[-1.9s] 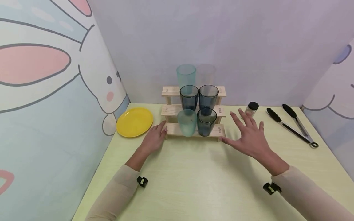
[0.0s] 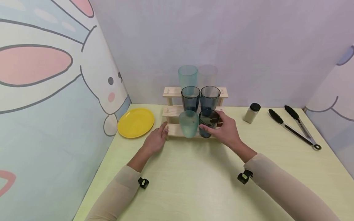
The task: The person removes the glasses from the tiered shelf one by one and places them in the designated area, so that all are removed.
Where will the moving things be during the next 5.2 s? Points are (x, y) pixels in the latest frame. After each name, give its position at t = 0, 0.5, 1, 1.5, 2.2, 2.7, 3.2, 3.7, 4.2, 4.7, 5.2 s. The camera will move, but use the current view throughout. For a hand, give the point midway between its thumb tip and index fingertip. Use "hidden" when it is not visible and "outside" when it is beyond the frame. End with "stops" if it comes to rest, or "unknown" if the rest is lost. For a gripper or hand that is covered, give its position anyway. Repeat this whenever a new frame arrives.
dark blue glass: (208, 123) (217, 123) (236, 125) (246, 126) stops
right hand: (207, 121) (217, 119) (237, 121) (249, 121) (250, 122) (250, 122) (250, 122) (254, 116) (239, 112) (214, 120) (196, 124)

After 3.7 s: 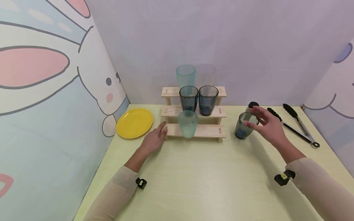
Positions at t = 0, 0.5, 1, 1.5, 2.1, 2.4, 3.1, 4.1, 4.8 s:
frosted teal glass: (188, 124) (188, 124) (188, 124) (188, 124) (188, 124) (188, 124) (192, 122) (214, 120) (241, 110)
right hand: (252, 115) (237, 111) (213, 119) (195, 123) (187, 121) (187, 121) (190, 120) (212, 116) (241, 104)

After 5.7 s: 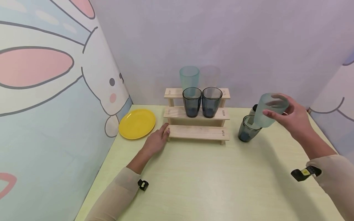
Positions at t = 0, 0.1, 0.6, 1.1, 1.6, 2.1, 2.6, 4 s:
frosted teal glass: (270, 110) (272, 111) (282, 112) (278, 119) (273, 128) (270, 130) stops
right hand: (272, 104) (275, 105) (284, 107) (281, 115) (275, 125) (273, 127) (274, 124) (241, 101)

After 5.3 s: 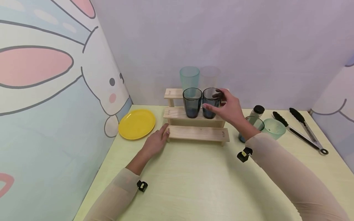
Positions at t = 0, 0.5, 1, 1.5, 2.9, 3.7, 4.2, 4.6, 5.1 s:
dark blue glass: (211, 103) (211, 103) (213, 103) (222, 103) (268, 109) (298, 111) (307, 115) (304, 120) (298, 128)
right hand: (211, 97) (211, 95) (213, 94) (221, 95) (271, 101) (303, 102) (312, 105) (307, 113) (301, 122)

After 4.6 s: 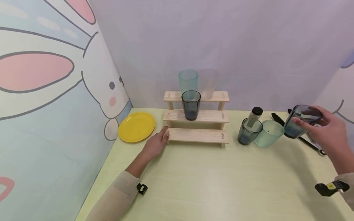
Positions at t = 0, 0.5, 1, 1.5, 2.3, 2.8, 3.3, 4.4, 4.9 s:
dark blue glass: (301, 121) (296, 129) (291, 133) stops
right hand: (304, 114) (299, 123) (293, 130) (295, 128) (293, 111) (257, 104) (224, 103) (192, 100) (189, 97)

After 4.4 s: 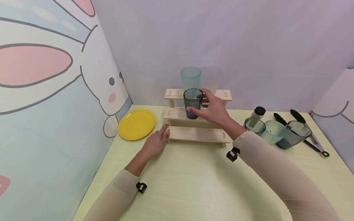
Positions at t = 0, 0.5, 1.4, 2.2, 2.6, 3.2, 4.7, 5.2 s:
dark blue glass: (193, 103) (193, 103) (197, 105) (218, 114) (229, 119) (239, 128) (253, 149) (254, 148)
right hand: (194, 99) (191, 96) (196, 98) (217, 109) (229, 114) (239, 125) (256, 147) (258, 146)

